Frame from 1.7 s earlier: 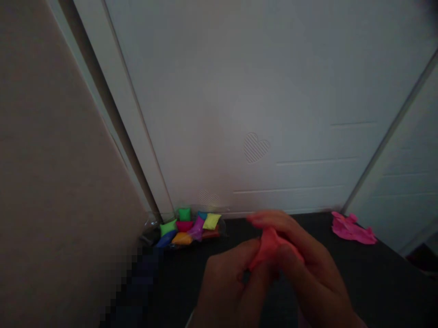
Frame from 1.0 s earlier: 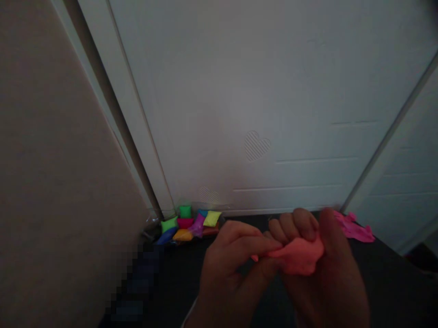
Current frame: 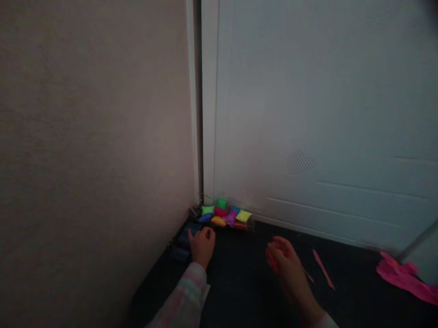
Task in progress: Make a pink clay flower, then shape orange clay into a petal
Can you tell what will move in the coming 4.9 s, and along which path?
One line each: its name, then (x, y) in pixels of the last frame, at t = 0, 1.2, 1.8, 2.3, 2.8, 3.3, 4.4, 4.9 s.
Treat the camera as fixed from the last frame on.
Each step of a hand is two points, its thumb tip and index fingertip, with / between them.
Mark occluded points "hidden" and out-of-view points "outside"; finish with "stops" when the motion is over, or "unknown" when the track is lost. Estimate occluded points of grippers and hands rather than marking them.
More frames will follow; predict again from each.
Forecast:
orange clay piece: (272, 260) (276, 260) (265, 256) (275, 248) (265, 260) (266, 259) hidden hidden
small rough orange clay lump: hidden hidden hidden (256, 252) hidden hidden (278, 249) (278, 249)
left hand: (213, 228)/(215, 230) (273, 251)/(281, 250) (267, 242)/(268, 250) (252, 233)/(256, 247) (268, 245)/(266, 236) (263, 242)/(271, 244) (263, 250)/(277, 245) (255, 240)/(278, 243)
right hand: (271, 242)/(274, 239) (280, 256)/(276, 250) (272, 255)/(269, 247) (280, 254)/(273, 248) (278, 254)/(273, 248) (265, 261)/(263, 245) (239, 248)/(240, 225) (261, 251)/(258, 234)

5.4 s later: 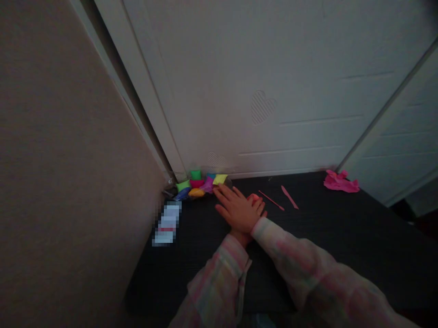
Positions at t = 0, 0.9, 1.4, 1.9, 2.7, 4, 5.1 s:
left hand: (240, 201)/(253, 192) (231, 198)/(243, 189) (234, 197)/(253, 192) (251, 199)/(254, 197) (219, 194)/(228, 192) (214, 195)/(221, 196) (214, 195)/(219, 196)
right hand: (219, 208)/(215, 190) (252, 207)/(248, 190) (246, 210)/(239, 196) (268, 250)/(254, 230) (252, 229)/(243, 211) (263, 245)/(251, 226) (267, 254)/(253, 229)

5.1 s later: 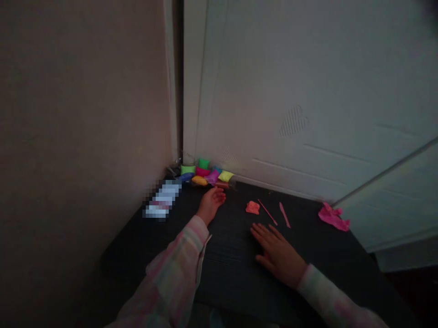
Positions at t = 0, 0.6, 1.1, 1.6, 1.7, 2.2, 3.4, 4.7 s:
right hand: (252, 257)/(245, 231) (244, 266)/(236, 239) (251, 254)/(245, 234) (253, 241)/(249, 223) (252, 258)/(245, 236) (248, 241)/(245, 224) (243, 259)/(239, 234) (232, 272)/(227, 243)

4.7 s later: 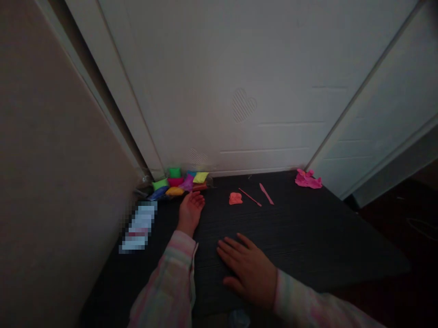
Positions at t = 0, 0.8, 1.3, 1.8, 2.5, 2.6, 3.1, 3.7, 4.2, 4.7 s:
right hand: (226, 277)/(217, 248) (210, 246)/(208, 225) (208, 264)/(205, 236) (210, 272)/(206, 241) (209, 253)/(208, 228) (217, 241)/(216, 221) (239, 239)/(223, 226) (230, 220)/(225, 207) (225, 228)/(218, 214) (217, 250)/(210, 230)

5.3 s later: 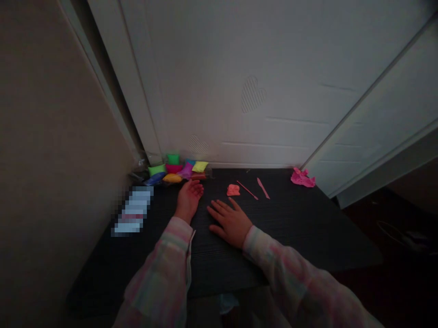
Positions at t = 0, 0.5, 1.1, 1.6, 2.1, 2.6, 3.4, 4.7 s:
left hand: (192, 182)/(198, 182) (193, 181)/(199, 182) (192, 181)/(200, 182) (192, 181)/(199, 182) (192, 182)/(199, 182) (194, 182)/(200, 182) (192, 182)/(198, 182) (199, 194)/(203, 196)
right hand: (212, 229)/(208, 210) (223, 236)/(218, 213) (218, 229)/(216, 208) (218, 232)/(215, 210) (261, 195)/(249, 187) (216, 217)/(216, 203) (214, 221)/(214, 203) (241, 197)/(233, 192)

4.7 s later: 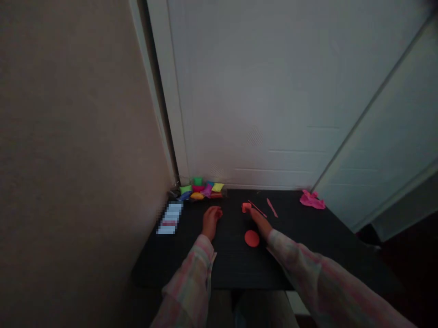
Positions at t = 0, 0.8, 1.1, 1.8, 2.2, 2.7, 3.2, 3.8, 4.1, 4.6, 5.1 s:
orange clay piece: (252, 239) (252, 229) (278, 170) (297, 136) (309, 134) (303, 127) (305, 121) (305, 130) (304, 127) (307, 130) (294, 138)
left hand: (218, 208)/(220, 209) (257, 227)/(254, 222) (288, 163)/(282, 160) (309, 114)/(301, 111) (312, 112)/(321, 100) (304, 106)/(313, 85) (305, 104)/(314, 86) (302, 115)/(305, 112) (298, 114)/(304, 106) (300, 117)/(307, 110) (295, 121)/(301, 112)
right hand: (250, 212)/(244, 208) (260, 225)/(255, 222) (290, 160)/(283, 164) (316, 111)/(303, 109) (325, 111)/(315, 92) (313, 105)/(305, 95) (319, 95)/(311, 72) (316, 95)/(309, 74) (314, 94)/(303, 75) (313, 93)/(304, 79) (311, 109)/(310, 91)

